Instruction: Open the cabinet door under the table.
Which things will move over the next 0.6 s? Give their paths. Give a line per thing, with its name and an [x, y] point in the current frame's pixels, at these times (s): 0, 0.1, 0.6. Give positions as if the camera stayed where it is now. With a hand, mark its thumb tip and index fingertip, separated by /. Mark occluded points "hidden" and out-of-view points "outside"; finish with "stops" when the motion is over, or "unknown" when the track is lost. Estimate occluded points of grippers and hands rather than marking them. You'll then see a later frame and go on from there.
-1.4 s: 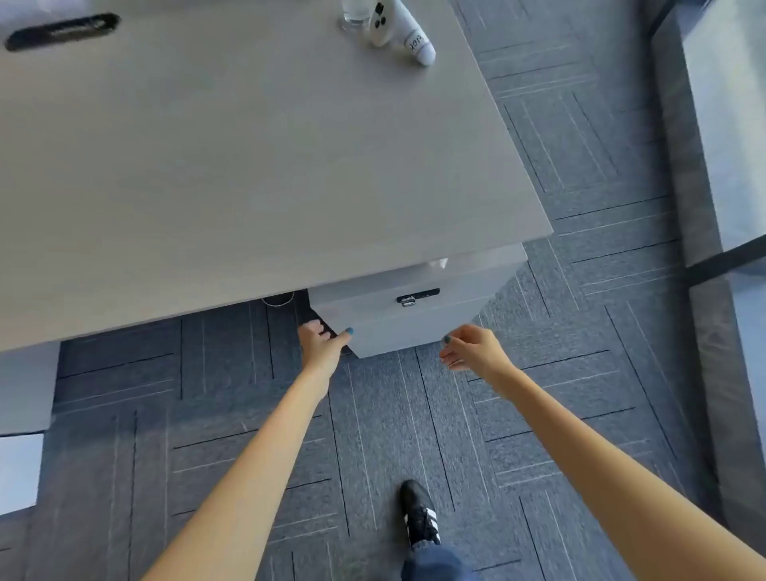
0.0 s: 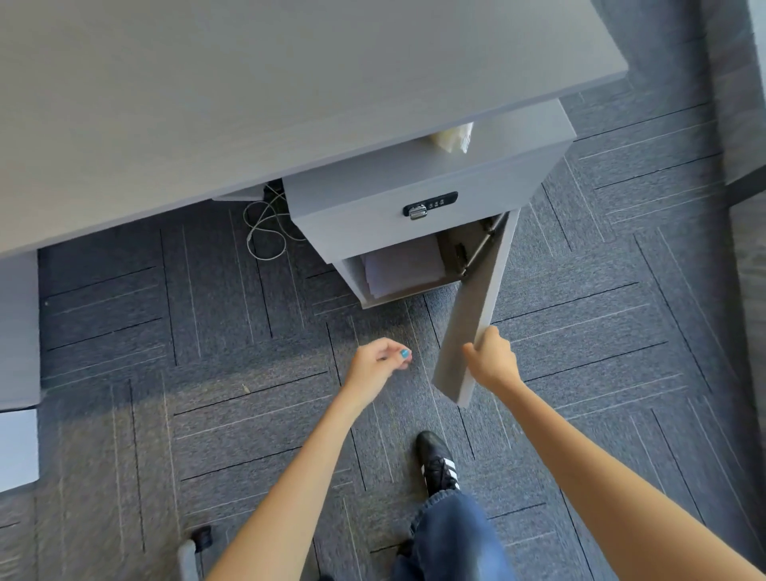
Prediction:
grey cabinet door: [476, 307] [487, 311] [542, 313]
left hand: [403, 355]/[408, 357] [402, 346]/[407, 347] [429, 346]/[433, 347]
right hand: [472, 346]/[481, 347] [499, 355]/[506, 355] [562, 373]/[579, 323]

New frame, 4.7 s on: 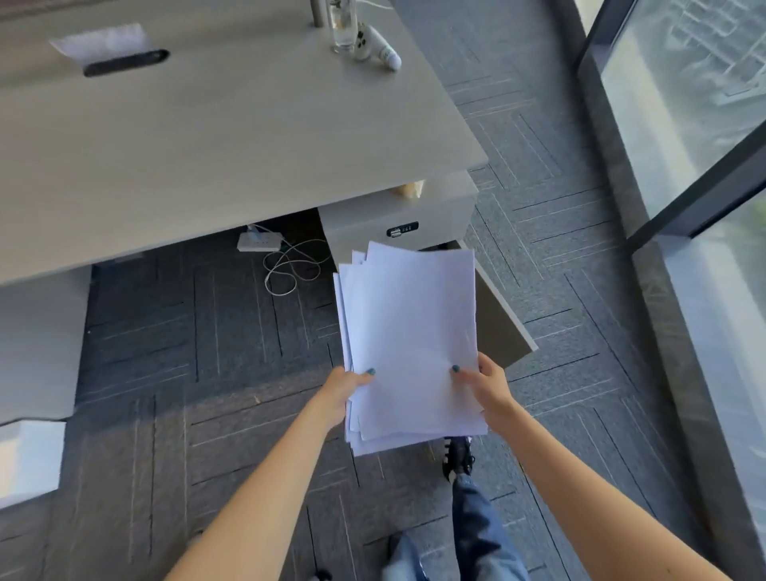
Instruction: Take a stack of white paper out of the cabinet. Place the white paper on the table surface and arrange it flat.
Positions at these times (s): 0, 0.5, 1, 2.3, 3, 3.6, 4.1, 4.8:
stack of white paper: [412, 347] [340, 194] [283, 52] outside outside outside [216, 42] [246, 106]
left hand: [377, 376]/[372, 376] [302, 257]/[302, 244] [242, 67]/[248, 75] outside outside outside [184, 7]/[187, 1] [216, 62]/[197, 74]
right hand: [456, 374]/[453, 363] [401, 234]/[400, 218] [356, 84]/[348, 74] outside outside outside [227, 7]/[226, 8] [267, 62]/[276, 60]

